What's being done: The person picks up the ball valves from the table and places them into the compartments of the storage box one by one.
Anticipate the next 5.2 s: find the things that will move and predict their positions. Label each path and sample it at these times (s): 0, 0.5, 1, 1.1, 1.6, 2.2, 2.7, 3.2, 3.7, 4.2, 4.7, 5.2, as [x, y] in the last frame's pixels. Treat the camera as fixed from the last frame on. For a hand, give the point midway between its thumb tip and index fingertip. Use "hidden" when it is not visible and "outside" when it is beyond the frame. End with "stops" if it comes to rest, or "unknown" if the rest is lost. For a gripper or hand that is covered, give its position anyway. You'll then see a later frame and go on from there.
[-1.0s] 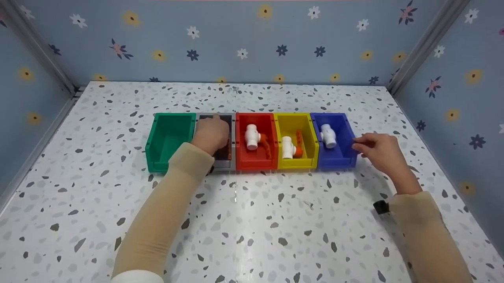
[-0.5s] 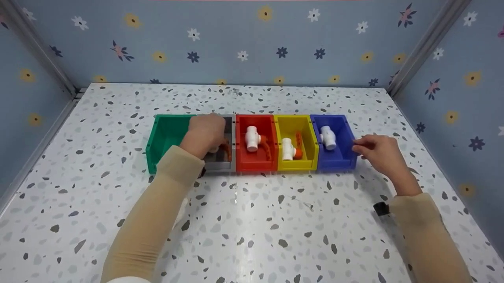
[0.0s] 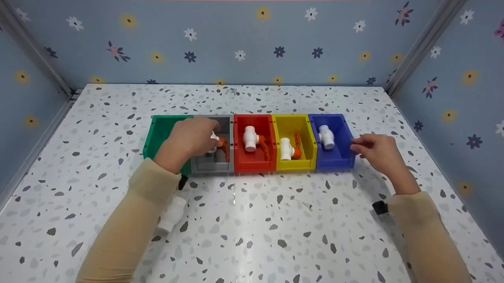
white ball valve with orange handle: [170, 213] [170, 213] [170, 213] [170, 213] [172, 211] [173, 209] [172, 207] [170, 200] [170, 188] [171, 169] [174, 154] [173, 145]
left hand: [214, 136] [195, 148] [189, 172] [188, 178] [184, 201] [183, 210] [180, 205] [178, 199] [179, 187] [178, 165] [179, 149] [179, 142]

